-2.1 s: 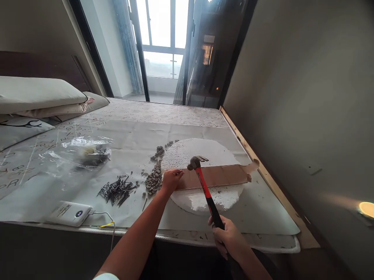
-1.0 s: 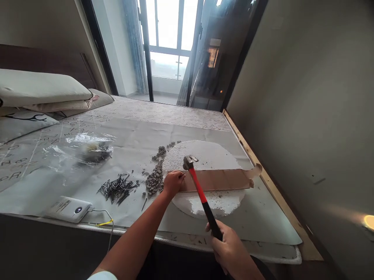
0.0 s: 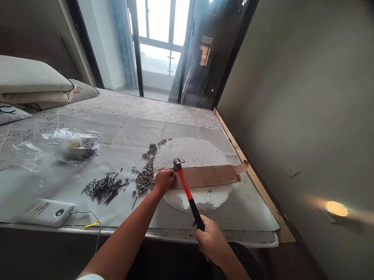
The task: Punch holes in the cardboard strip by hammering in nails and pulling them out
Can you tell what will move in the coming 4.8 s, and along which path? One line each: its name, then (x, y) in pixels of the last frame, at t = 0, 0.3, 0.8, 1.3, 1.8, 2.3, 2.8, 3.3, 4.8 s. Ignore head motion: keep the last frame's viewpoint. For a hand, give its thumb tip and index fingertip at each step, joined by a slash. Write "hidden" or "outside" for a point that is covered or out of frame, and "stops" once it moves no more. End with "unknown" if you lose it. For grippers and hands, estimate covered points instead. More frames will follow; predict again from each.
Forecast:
claw hammer with red and black handle: (190, 198) (191, 197) (189, 198) (188, 201) (187, 204) (194, 202) (195, 199) (203, 188) (201, 189)
thin metal nail: (134, 202) (134, 202) (134, 202) hidden hidden hidden (131, 187) (176, 173) (178, 172)
left hand: (175, 173)/(177, 175) (175, 174)/(177, 175) (165, 169)/(170, 168) (157, 171)/(161, 167) (137, 178)/(140, 176) unknown
right hand: (196, 232)/(194, 227) (195, 234)/(195, 231) (196, 236)/(193, 229) (191, 236)/(190, 231) (192, 241)/(190, 236) (198, 247)/(197, 239) (199, 242)/(199, 234) (204, 220)/(203, 214) (201, 225)/(202, 224)

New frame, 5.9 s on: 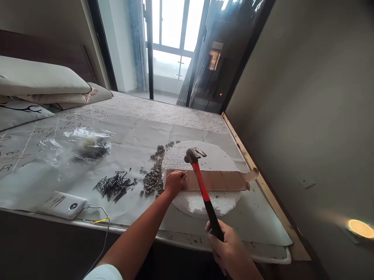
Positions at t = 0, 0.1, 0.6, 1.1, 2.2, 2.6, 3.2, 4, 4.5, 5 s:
claw hammer with red and black handle: (206, 197) (202, 199) (203, 199) (207, 197) (201, 201) (201, 200) (203, 199) (199, 202) (196, 205) (200, 202)
left hand: (185, 175)/(186, 178) (185, 175)/(186, 178) (185, 176)/(186, 179) (185, 176)/(186, 180) (185, 176)/(186, 178) (184, 176)/(185, 178) (184, 176)/(185, 180) (184, 177)/(185, 179) (177, 173)/(180, 174) (176, 173)/(179, 172)
right hand: (205, 235)/(206, 234) (203, 235)/(205, 235) (204, 235)/(205, 234) (205, 234)/(206, 232) (203, 239)/(204, 236) (203, 236)/(205, 235) (201, 237)/(203, 236) stops

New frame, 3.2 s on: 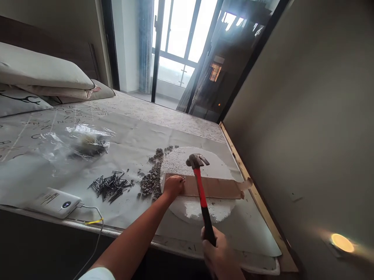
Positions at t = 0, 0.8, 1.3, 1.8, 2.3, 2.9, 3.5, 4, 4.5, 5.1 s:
claw hammer with red and black handle: (203, 205) (198, 207) (195, 210) (199, 208) (174, 222) (175, 225) (175, 228) stops
left hand: (184, 181)/(184, 185) (184, 182)/(184, 184) (178, 177)/(180, 178) (177, 177)/(180, 177) (145, 174)/(147, 171) (159, 186)/(162, 182) (164, 185)/(166, 178) (165, 182)/(165, 179) (165, 185)/(165, 179) (165, 185)/(165, 178)
right hand: (201, 242)/(202, 241) (198, 245)/(200, 243) (198, 247)/(199, 244) (199, 245)/(200, 242) (196, 252)/(192, 244) (196, 232)/(190, 229) (167, 185)/(169, 183) (163, 187)/(164, 183) (166, 183)/(167, 179) (164, 183)/(165, 180)

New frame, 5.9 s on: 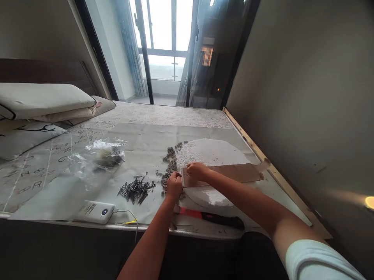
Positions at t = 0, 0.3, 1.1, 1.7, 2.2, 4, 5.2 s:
right hand: (188, 174)/(190, 174) (187, 179)/(188, 176) (188, 177)/(188, 173) (186, 160)/(185, 163) (185, 169)/(183, 170) (183, 175)/(186, 172) (185, 182)/(188, 177)

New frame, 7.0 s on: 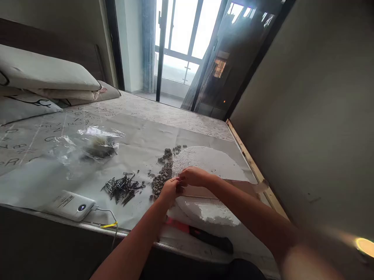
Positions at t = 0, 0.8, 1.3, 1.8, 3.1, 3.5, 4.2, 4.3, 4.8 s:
right hand: (182, 182)/(185, 184) (187, 184)/(188, 186) (185, 184)/(186, 182) (183, 185)/(186, 183) (194, 179)/(194, 181) (191, 183)/(191, 183) (191, 169)/(191, 170) (188, 172)/(188, 173) (194, 185)/(194, 186)

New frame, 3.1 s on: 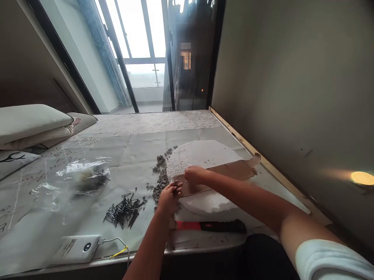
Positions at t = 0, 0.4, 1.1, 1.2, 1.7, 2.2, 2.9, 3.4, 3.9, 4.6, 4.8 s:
right hand: (189, 179)/(191, 180) (188, 183)/(188, 184) (183, 170)/(183, 171) (180, 175)/(182, 175) (192, 184)/(193, 185) (190, 185)/(192, 185) (181, 181)/(181, 185) (195, 182)/(196, 185) (194, 186)/(195, 186) (192, 181)/(195, 182) (191, 180)/(194, 183)

